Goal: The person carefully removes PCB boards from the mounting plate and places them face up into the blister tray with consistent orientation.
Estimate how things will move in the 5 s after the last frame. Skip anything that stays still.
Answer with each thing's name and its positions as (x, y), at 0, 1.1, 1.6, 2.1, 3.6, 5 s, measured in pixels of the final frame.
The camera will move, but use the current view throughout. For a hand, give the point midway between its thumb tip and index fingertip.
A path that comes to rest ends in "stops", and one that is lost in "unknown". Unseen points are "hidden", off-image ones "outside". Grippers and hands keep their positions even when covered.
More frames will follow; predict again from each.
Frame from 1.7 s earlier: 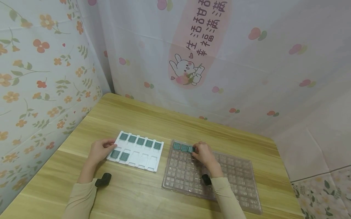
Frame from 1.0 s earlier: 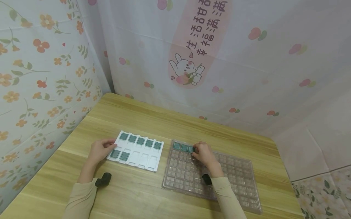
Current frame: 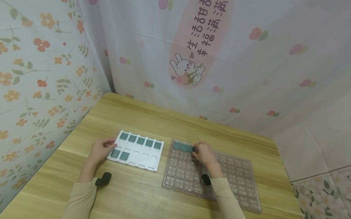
right hand: (195, 151) (177, 151) (167, 151) (161, 152) (145, 156) (132, 158)

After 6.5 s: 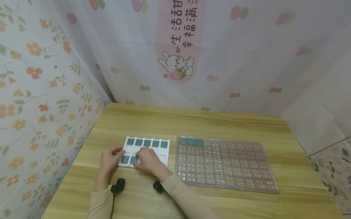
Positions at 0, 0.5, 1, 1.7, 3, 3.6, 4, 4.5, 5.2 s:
green square PCB board: (134, 160) (134, 160) (134, 160) (137, 157) (154, 150) (161, 149) (165, 147) (173, 146) (181, 146)
right hand: (136, 161) (137, 162) (139, 163) (141, 161) (156, 150) (163, 150) (168, 149) (175, 148) (183, 148)

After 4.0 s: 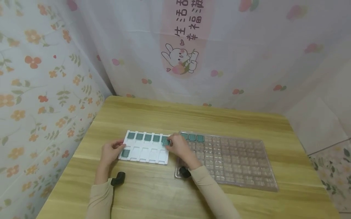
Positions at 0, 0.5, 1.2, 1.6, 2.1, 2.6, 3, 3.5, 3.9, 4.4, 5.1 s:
green square PCB board: (166, 142) (174, 141) (181, 142) stops
right hand: (169, 144) (175, 143) (184, 144) (185, 144) (186, 144) (186, 145) (186, 145) (184, 144) (175, 144) (164, 145) (153, 146)

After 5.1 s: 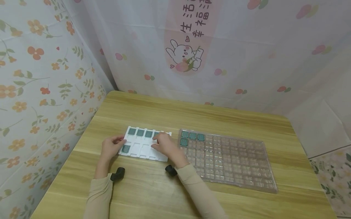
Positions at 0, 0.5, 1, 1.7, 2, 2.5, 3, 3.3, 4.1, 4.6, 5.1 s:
right hand: (153, 143) (147, 145) (141, 148) (134, 149) (132, 149) (131, 150) (129, 150) (129, 151) (129, 152) (130, 152) (132, 151)

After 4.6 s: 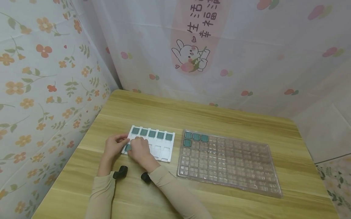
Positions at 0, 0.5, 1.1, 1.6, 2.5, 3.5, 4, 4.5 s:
green square PCB board: (128, 147) (131, 147) (139, 144) (147, 143) (161, 142) (180, 141) (188, 141) (195, 142)
right hand: (133, 151) (135, 150) (144, 149) (151, 147) (164, 143) (182, 142) (190, 143) (197, 144)

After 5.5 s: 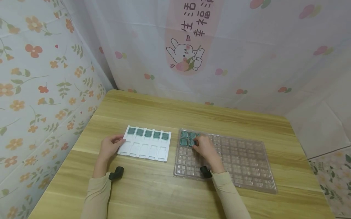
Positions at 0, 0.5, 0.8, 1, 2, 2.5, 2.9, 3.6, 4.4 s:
right hand: (195, 145) (195, 145) (195, 145) (194, 144) (176, 136) (170, 136) stops

